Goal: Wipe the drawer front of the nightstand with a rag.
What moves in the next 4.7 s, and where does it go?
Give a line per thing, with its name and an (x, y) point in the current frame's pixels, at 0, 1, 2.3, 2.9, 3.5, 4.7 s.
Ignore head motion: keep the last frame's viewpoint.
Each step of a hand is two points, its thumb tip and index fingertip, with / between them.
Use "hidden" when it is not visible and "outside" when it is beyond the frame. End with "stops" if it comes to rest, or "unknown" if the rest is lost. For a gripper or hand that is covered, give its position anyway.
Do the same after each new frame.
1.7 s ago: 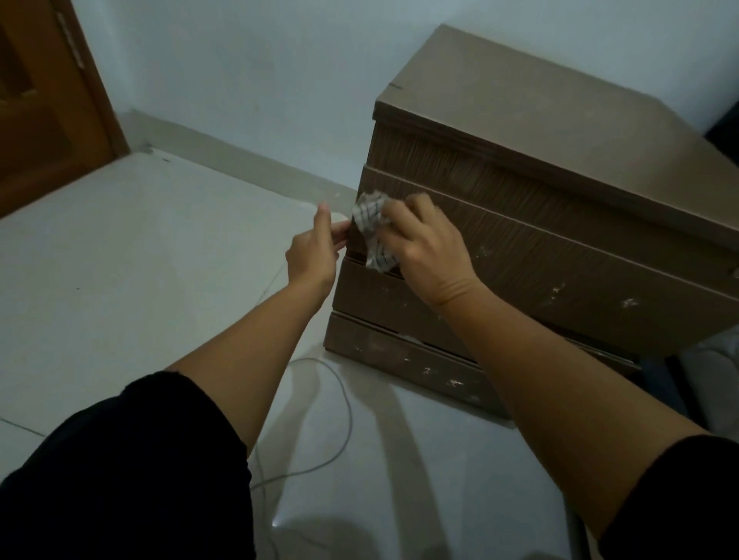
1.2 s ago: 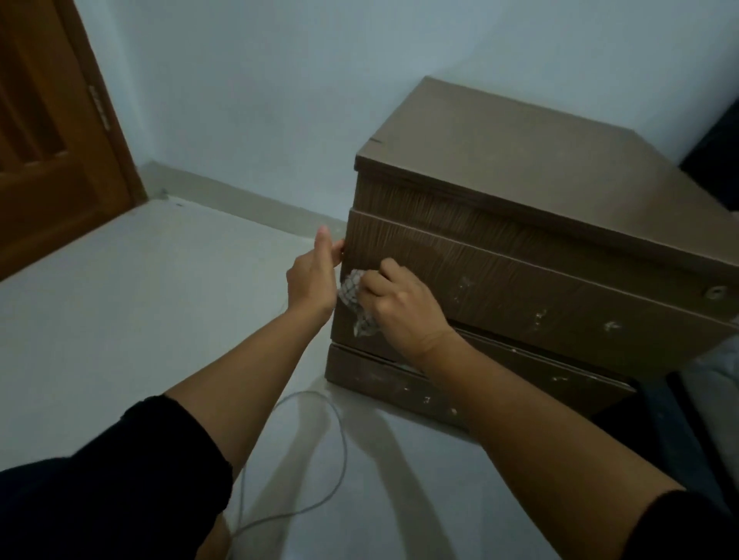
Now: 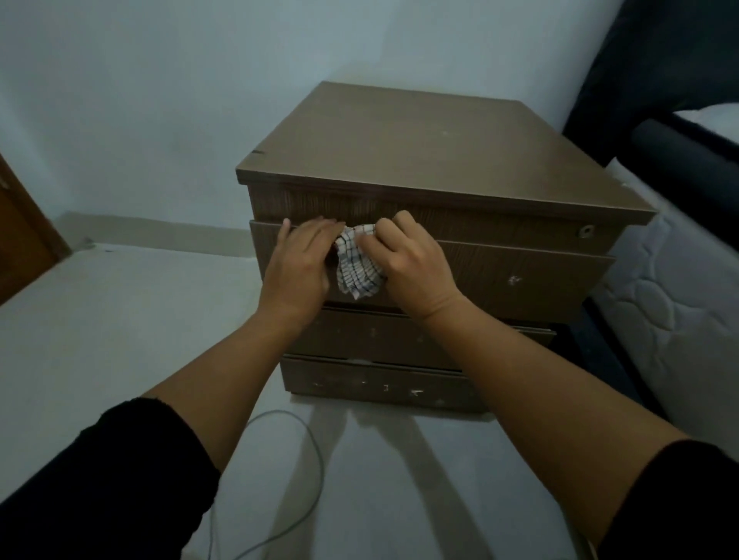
checkered white rag: (358, 262) (394, 266) (427, 323) (486, 276) (475, 334) (509, 330)
left hand: (318, 256)/(332, 227) (354, 257)/(373, 229) (397, 255)/(423, 237) (452, 256)/(473, 242) (448, 254)/(476, 240) (493, 258)/(517, 250)
right hand: (377, 245)/(370, 236) (407, 242)/(407, 248) (447, 308)/(444, 314) (502, 254)/(505, 263) (498, 321)/(495, 330) (535, 335)/(533, 328)

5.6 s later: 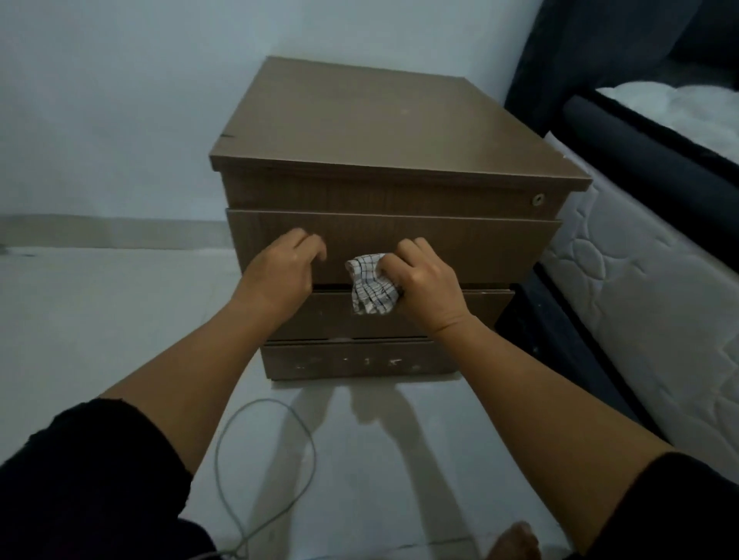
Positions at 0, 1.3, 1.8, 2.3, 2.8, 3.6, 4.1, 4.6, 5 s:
checkered white rag: (372, 284) (283, 315) (340, 318) (445, 315) (508, 309) (426, 314) (383, 306) (279, 317) (262, 351)
brown wooden drawer with chipped edge: (379, 319) (388, 329) (384, 337) (384, 332) (384, 330) (385, 333) (383, 316) stops
left hand: (299, 259)/(315, 257) (269, 306)/(267, 279) (292, 313)/(314, 287) (362, 324)/(383, 298) (376, 316)/(385, 302) (358, 326)/(373, 292) (314, 336)/(339, 288) (234, 338)/(240, 284) (223, 328)/(245, 279)
right hand: (387, 284)/(388, 271) (288, 316)/(271, 290) (356, 310)/(338, 292) (460, 327)/(449, 295) (529, 317)/(525, 313) (443, 329)/(441, 308) (408, 324)/(401, 300) (308, 338)/(299, 320) (287, 358)/(282, 348)

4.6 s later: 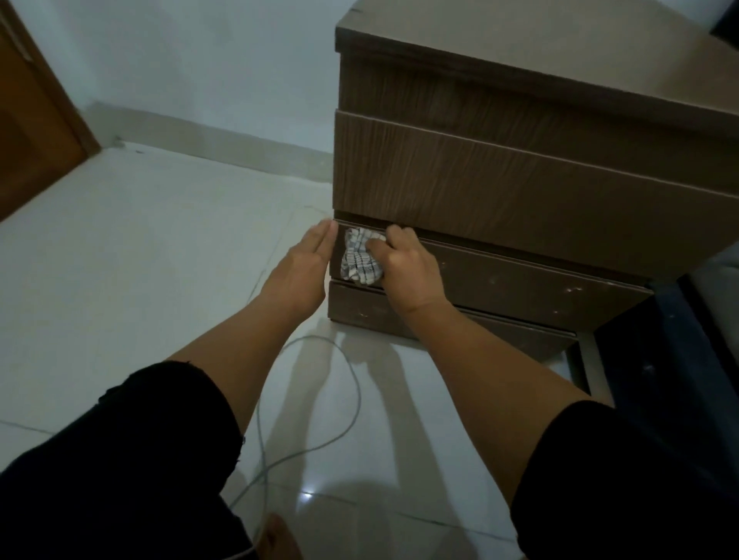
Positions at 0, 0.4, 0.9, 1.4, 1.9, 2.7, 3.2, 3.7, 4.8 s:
checkered white rag: (361, 256) (334, 288) (356, 276) (380, 274) (378, 305) (419, 293) (411, 309) (470, 279) (517, 277)
left hand: (311, 266)/(329, 210) (302, 253)/(334, 206) (321, 256)/(344, 210) (353, 249)/(373, 208) (347, 247)/(372, 211) (384, 262)/(412, 229) (382, 259)/(414, 224) (437, 269)/(464, 231) (473, 277)/(500, 240)
right hand: (387, 286)/(382, 264) (357, 303)/(355, 291) (376, 284)/(372, 271) (395, 276)/(397, 273) (403, 332)/(399, 318) (440, 297)/(438, 301) (434, 333)/(433, 319) (489, 291)/(490, 284) (531, 297)/(542, 283)

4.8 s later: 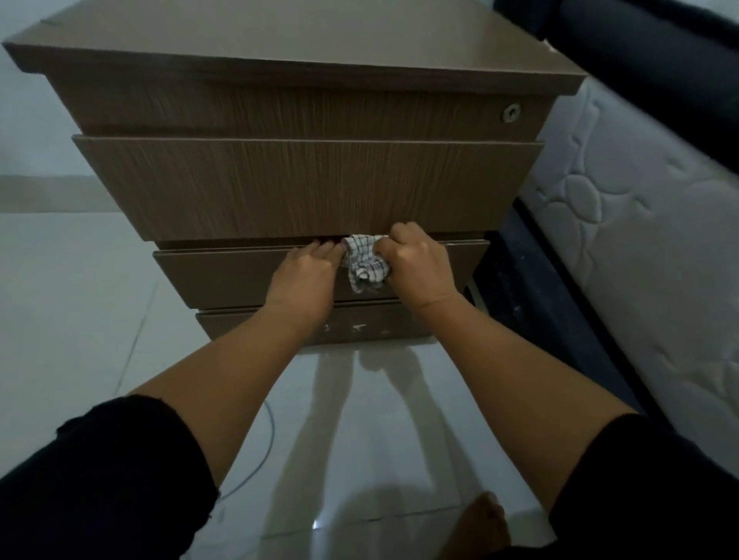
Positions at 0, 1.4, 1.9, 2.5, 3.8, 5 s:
checkered white rag: (365, 261) (407, 273) (400, 312) (460, 267) (362, 347) (333, 354)
brown wooden drawer with white contents: (341, 324) (341, 324) (341, 324) (341, 324) (334, 323) (326, 341)
left hand: (319, 272)/(339, 229) (366, 278)/(386, 230) (363, 276)/(388, 231) (393, 273)/(412, 224) (302, 336)/(319, 298) (277, 366)/(274, 326)
right hand: (385, 276)/(387, 260) (430, 290)/(426, 278) (423, 310)/(419, 299) (492, 295)/(487, 275) (380, 352)/(367, 324) (342, 349)/(337, 333)

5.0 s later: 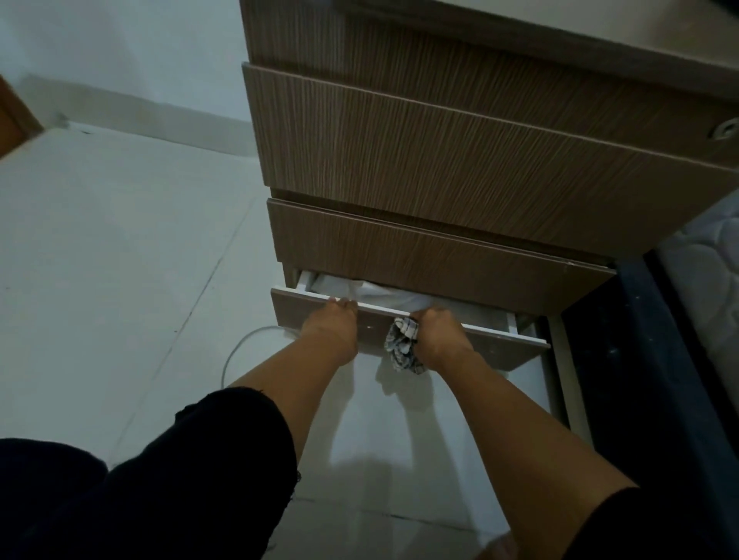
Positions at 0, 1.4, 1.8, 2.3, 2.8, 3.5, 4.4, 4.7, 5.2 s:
checkered white rag: (403, 344) (401, 320) (486, 334) (533, 338) (428, 349) (423, 324) (295, 311) (304, 328) (315, 308)
brown wooden drawer with white contents: (398, 329) (403, 331) (416, 334) (417, 339) (409, 334) (402, 310) (395, 310) stops
left hand: (346, 341)/(350, 299) (364, 325)/(374, 303) (415, 335)/(431, 313) (418, 335)/(425, 319) (371, 341)/(368, 329) (345, 320)/(358, 282) (264, 291)/(280, 272) (268, 286)/(283, 272) (274, 271)/(283, 267)
right hand: (415, 342)/(411, 324) (423, 316)/(414, 304) (513, 333)/(503, 322) (542, 358)/(555, 341) (444, 355)/(435, 331) (438, 330)/(430, 317) (312, 326)/(304, 314) (323, 353)/(316, 338) (328, 307)/(325, 304)

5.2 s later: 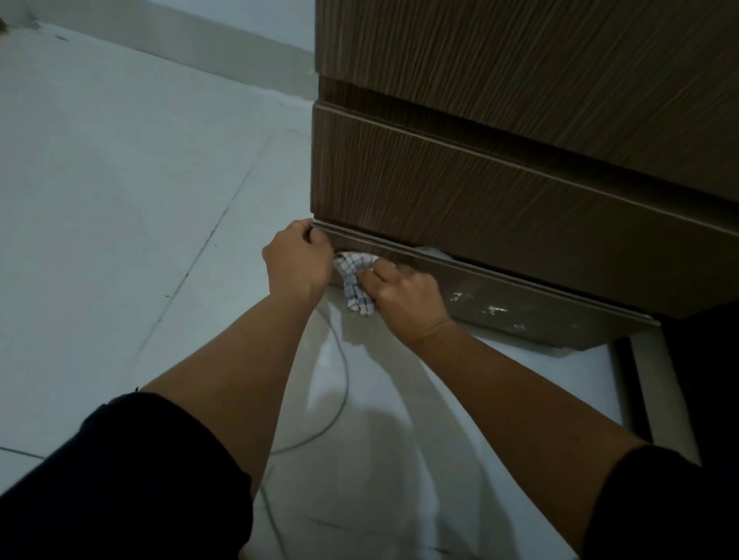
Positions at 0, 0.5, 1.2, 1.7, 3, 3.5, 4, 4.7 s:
checkered white rag: (356, 281) (368, 306) (400, 325) (460, 303) (478, 340) (539, 330) (512, 354) (553, 355)
left hand: (306, 225)/(316, 221) (362, 246)/(319, 235) (407, 252)/(350, 257) (461, 252)/(385, 267) (482, 262)/(415, 263) (513, 271)/(433, 288) (508, 272)/(438, 288) (557, 286)/(498, 291)
right hand: (375, 281)/(368, 276) (386, 321)/(380, 313) (421, 323)/(415, 319) (469, 310)/(466, 300) (492, 355)/(489, 345) (553, 330)/(552, 323) (515, 372)/(522, 358) (556, 371)/(559, 358)

